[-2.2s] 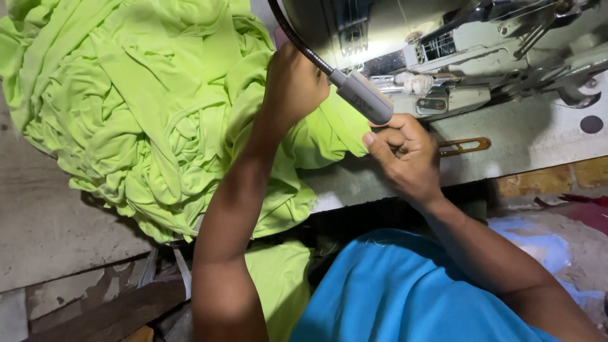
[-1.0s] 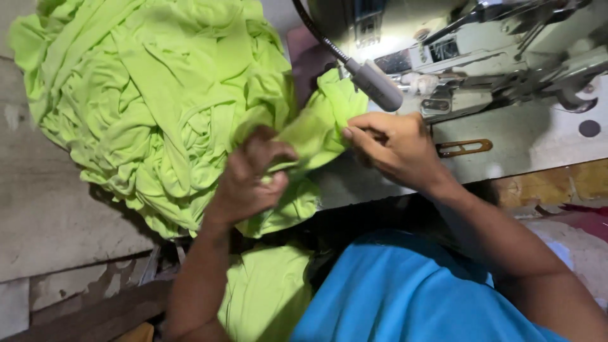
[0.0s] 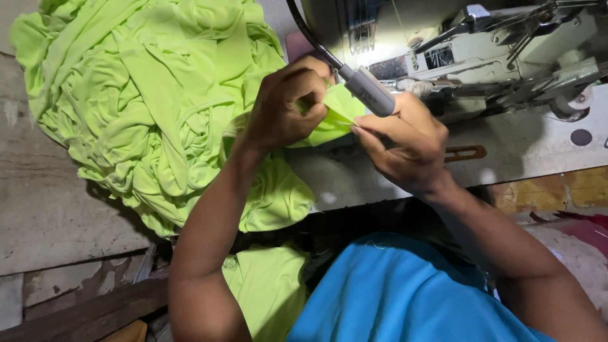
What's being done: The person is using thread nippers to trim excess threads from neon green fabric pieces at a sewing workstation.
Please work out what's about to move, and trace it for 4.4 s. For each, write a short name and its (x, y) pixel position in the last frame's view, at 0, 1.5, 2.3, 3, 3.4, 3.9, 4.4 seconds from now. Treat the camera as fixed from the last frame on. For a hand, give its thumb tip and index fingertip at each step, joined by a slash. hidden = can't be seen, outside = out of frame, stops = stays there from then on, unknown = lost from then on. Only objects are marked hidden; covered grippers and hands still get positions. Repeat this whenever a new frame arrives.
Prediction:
neon green shirt: (295, 150) (285, 152) (286, 152) (298, 162) (292, 170) (282, 134) (287, 150)
left hand: (318, 100)/(310, 105) (314, 118)/(317, 122) (325, 113)/(315, 116) (327, 119)/(323, 114) (331, 121)/(329, 115) (352, 145)/(338, 146) (313, 99)/(320, 105)
right hand: (356, 124)/(359, 121) (346, 124)/(339, 111) (355, 123)/(347, 115) (359, 142)/(357, 155) (369, 151)/(364, 149) (362, 147)/(355, 142) (368, 122)/(354, 123)

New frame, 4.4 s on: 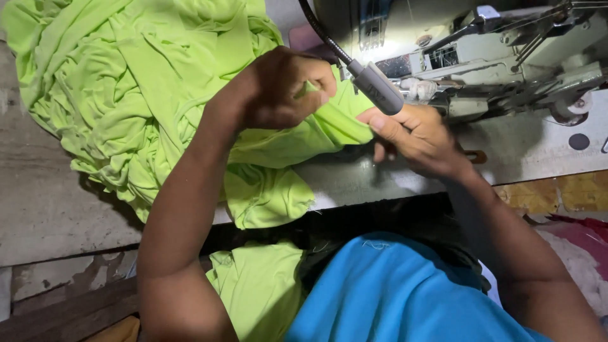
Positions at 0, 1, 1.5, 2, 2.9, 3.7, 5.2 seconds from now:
orange-handled thread nippers: (473, 157) (473, 157) (473, 157) (473, 157) (450, 157) (383, 127) (375, 138)
neon green shirt: (290, 147) (290, 168) (293, 181) (288, 148) (278, 152) (272, 150) (280, 145)
left hand: (318, 96)/(325, 102) (311, 135)/(308, 128) (334, 146)/(334, 145) (366, 154)/(357, 152) (337, 94)/(333, 109) (349, 124)/(338, 124) (340, 146)/(341, 143)
right hand: (372, 121)/(357, 121) (365, 148)/(356, 141) (368, 147)/(360, 137) (383, 134)/(377, 129) (467, 139)/(470, 177) (382, 133)/(376, 133) (365, 150)/(363, 137)

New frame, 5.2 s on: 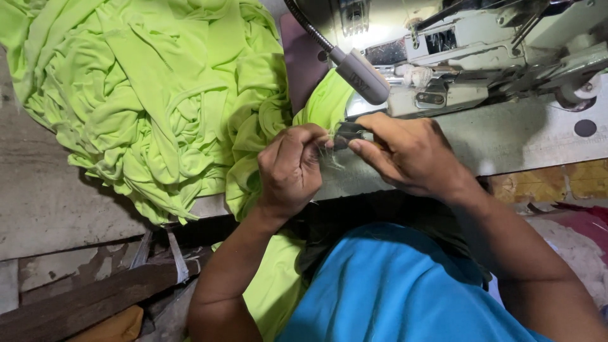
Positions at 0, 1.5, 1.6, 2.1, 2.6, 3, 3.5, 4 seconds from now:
orange-handled thread nippers: (355, 130) (377, 144) (382, 140) (380, 135) (380, 128) (379, 155) (404, 149) (397, 136)
neon green shirt: (264, 138) (275, 145) (274, 145) (271, 143) (274, 142) (270, 139) (281, 141) (289, 150)
left hand: (325, 138)/(328, 135) (355, 156)/(356, 157) (355, 156)/(355, 156) (352, 156)/(353, 158) (354, 153)/(355, 156) (346, 158)/(360, 146) (324, 117)/(342, 107) (315, 100)/(334, 98)
right hand: (353, 142)/(351, 128) (368, 148)/(367, 144) (368, 146)/(367, 143) (367, 136)/(369, 137) (373, 125)/(373, 128) (357, 154)/(352, 146) (377, 142)/(373, 142) (373, 129)/(366, 120)

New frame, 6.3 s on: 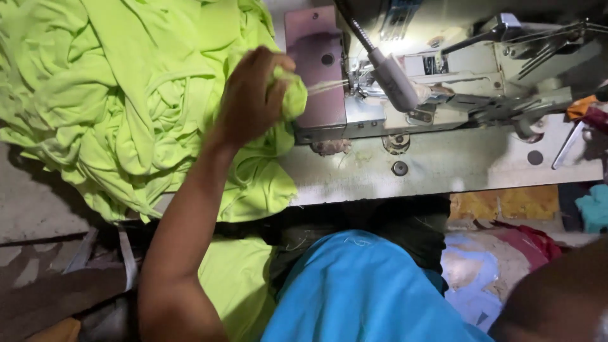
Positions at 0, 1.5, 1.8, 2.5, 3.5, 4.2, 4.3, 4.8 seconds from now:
orange-handled thread nippers: hidden hidden hidden (341, 118) (419, 162) stops
neon green shirt: (261, 147) (261, 163) (257, 169) (255, 172) (198, 129) (244, 153) (244, 166) (231, 172)
left hand: (281, 76)/(288, 68) (284, 105)/(303, 108) (287, 113)/(301, 112) (285, 120)/(288, 116) (138, 84)/(132, 59) (223, 124)/(237, 110) (259, 135)/(276, 130) (297, 173)/(312, 168)

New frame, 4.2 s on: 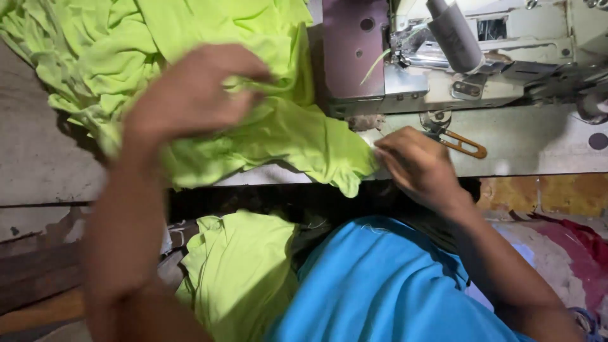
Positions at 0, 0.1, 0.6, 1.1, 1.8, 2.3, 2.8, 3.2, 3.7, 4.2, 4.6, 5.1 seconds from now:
neon green shirt: (275, 128) (274, 142) (264, 147) (343, 204) (323, 143) (307, 123) (301, 122) (290, 122) (292, 121) (294, 114) (303, 112) (314, 127)
left hand: (256, 95)/(271, 81) (292, 109)/(310, 104) (333, 150)/(349, 146) (255, 182)/(276, 181) (347, 81)/(360, 80) (408, 131)/(415, 112) (416, 141)/(406, 130) (348, 121)/(353, 111) (341, 106)/(348, 109) (349, 114)/(364, 101) (356, 128)/(365, 127) (349, 95)/(347, 92)
right hand: (377, 156)/(379, 149) (367, 154)/(369, 150) (356, 169)/(356, 166) (548, 321)/(551, 305) (383, 132)/(378, 123) (407, 128)/(405, 120) (412, 125)/(419, 121) (429, 120)/(420, 118) (391, 136)/(387, 106) (426, 110)/(402, 92) (403, 128)/(403, 115) (410, 108)/(405, 104)

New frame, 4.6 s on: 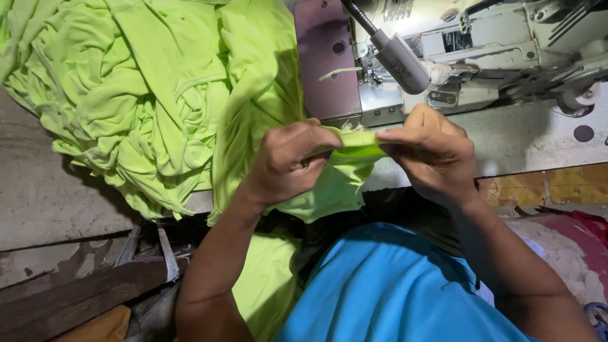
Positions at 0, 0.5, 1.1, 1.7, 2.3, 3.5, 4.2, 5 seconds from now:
neon green shirt: (280, 138) (294, 150) (313, 138) (313, 136) (275, 124) (288, 142) (282, 150) (280, 157)
left hand: (333, 147)/(340, 146) (323, 117)/(321, 114) (340, 48)/(331, 44) (341, 39)/(337, 33) (255, 122)/(248, 107) (337, 74)/(348, 67) (327, 100)/(338, 99) (334, 104)/(337, 110)
right hand: (377, 143)/(375, 132) (382, 124)/(378, 120) (379, 124)/(374, 118) (381, 113)/(376, 104) (371, 130)/(362, 125) (388, 101)/(382, 109) (374, 84)/(368, 75) (361, 131)/(357, 117)

